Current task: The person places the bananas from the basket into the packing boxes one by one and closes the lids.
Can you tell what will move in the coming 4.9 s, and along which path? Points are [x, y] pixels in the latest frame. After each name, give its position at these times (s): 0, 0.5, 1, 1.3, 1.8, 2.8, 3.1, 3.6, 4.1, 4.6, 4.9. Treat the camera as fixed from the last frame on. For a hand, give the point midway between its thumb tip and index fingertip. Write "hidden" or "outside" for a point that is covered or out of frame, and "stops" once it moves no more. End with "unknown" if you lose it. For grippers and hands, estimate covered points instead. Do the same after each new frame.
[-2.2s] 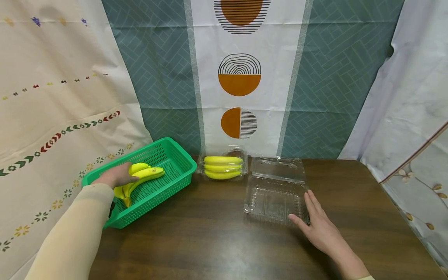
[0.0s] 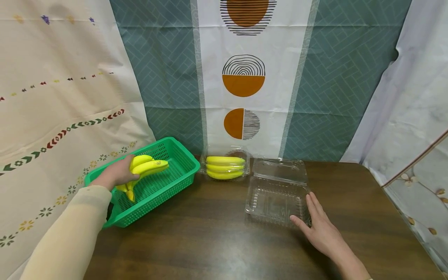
bunch of two yellow bananas: [141, 170] [140, 166] [143, 161] [146, 158] [155, 154] [180, 152] [187, 153] [199, 154] [209, 156] [219, 158] [225, 160]
left hand: [133, 166] [130, 163] [134, 158] [139, 155] [147, 151] [172, 150] [178, 151] [191, 152] [202, 154] [211, 155] [218, 156]

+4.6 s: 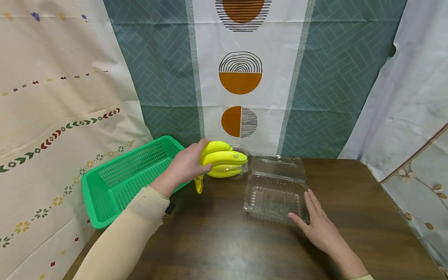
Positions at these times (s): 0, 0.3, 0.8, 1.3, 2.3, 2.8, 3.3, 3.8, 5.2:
bunch of two yellow bananas: [216, 157] [223, 159] [233, 161] [244, 164] [263, 170] [269, 173] [275, 177] [277, 181] [278, 188]
left hand: [208, 154] [215, 155] [225, 157] [237, 160] [254, 166] [261, 168] [266, 172] [268, 176] [271, 184]

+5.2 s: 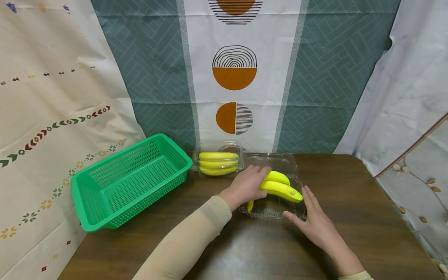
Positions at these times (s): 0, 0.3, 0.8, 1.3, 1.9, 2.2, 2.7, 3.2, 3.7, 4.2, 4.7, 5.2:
left hand: [267, 182] [266, 182] [267, 184] [273, 185] [274, 185] [273, 184] [264, 177] [258, 177] [257, 176] stops

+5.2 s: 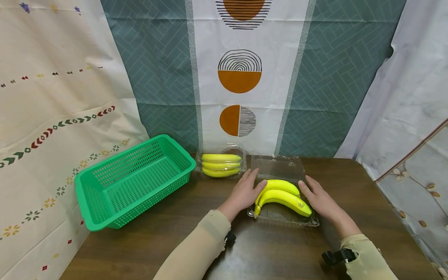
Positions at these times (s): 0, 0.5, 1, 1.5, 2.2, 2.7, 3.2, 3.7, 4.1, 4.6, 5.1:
left hand: [260, 175] [261, 174] [260, 171] [260, 170] [260, 166] [260, 164] [259, 163] [259, 161] [258, 162] [261, 167] [261, 168]

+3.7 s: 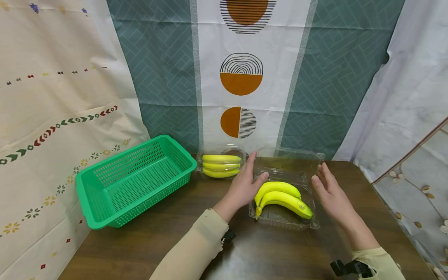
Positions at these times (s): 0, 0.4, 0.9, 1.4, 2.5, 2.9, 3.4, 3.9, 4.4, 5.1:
left hand: [260, 162] [259, 163] [262, 167] [262, 168] [260, 176] [261, 180] [263, 183] [263, 186] [261, 187] [258, 190]
right hand: [317, 169] [319, 171] [323, 176] [321, 174] [325, 183] [322, 187] [318, 189] [316, 192] stops

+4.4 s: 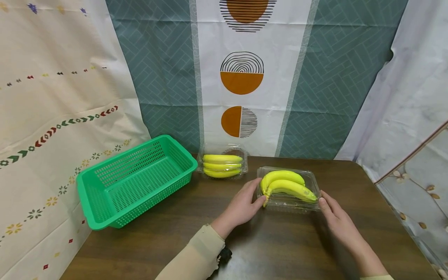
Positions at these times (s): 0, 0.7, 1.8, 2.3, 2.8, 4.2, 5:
left hand: [262, 187] [259, 191] [257, 193] [257, 201] [255, 204] [254, 205] [256, 200]
right hand: [320, 195] [319, 196] [319, 199] [319, 204] [318, 207] [317, 210] [319, 201]

